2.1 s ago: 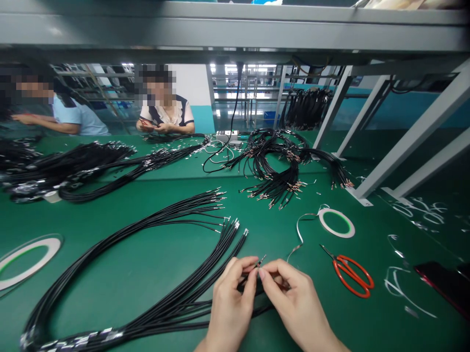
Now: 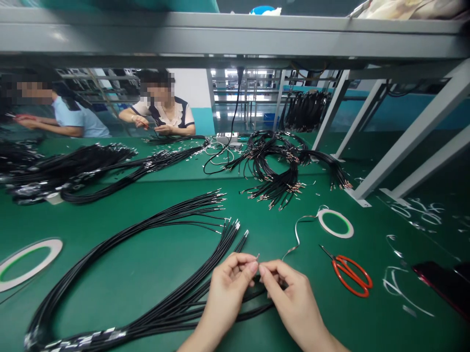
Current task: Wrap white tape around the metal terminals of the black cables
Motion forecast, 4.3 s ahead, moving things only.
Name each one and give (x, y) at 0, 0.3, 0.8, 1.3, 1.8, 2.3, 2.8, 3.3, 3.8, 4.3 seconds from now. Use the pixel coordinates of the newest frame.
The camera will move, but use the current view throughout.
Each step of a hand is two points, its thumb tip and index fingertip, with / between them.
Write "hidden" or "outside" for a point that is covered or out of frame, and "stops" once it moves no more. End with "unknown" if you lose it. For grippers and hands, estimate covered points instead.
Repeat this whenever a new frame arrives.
left hand: (259, 264)/(258, 262) (254, 262)/(254, 260) (255, 268)/(253, 259) (254, 273)/(256, 261) (254, 273)/(259, 261) (259, 267)/(256, 262) (257, 265)/(258, 263) (259, 264)/(254, 259) stops

